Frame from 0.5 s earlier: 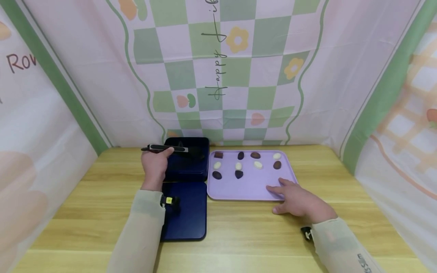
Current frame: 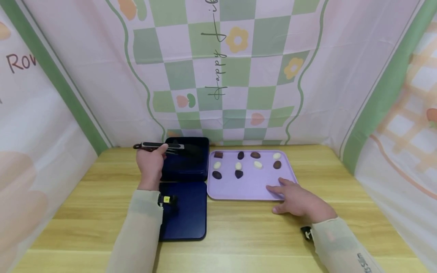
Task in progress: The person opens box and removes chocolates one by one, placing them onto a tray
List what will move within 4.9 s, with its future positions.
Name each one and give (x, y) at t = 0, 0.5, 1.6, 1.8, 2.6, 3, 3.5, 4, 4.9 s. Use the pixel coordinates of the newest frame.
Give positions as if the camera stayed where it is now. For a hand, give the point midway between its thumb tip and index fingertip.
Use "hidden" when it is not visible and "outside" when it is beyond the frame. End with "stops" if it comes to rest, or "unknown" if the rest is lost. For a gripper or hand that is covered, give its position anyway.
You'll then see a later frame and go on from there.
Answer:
black kitchen tongs: (168, 148) (161, 148) (181, 150) (179, 151) (180, 151) (173, 147) (185, 151) (175, 149) (185, 149)
left hand: (171, 142) (165, 143) (183, 145) (186, 145) (184, 143) (183, 142) (191, 145) (180, 139) (190, 139)

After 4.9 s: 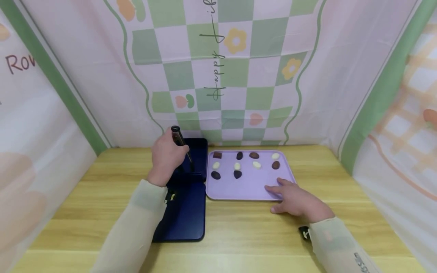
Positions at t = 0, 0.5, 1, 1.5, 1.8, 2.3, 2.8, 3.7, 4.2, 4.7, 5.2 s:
black kitchen tongs: (184, 149) (179, 144) (180, 144) (176, 138) (190, 139) (229, 153) (237, 156) (222, 145) (132, 141) (122, 172) (123, 191)
dark oval chocolate: hidden hidden hidden hidden (226, 152) (260, 173) stops
left hand: (189, 140) (186, 136) (187, 135) (182, 131) (192, 130) (229, 145) (241, 149) (222, 140) (139, 139) (123, 174) (122, 209)

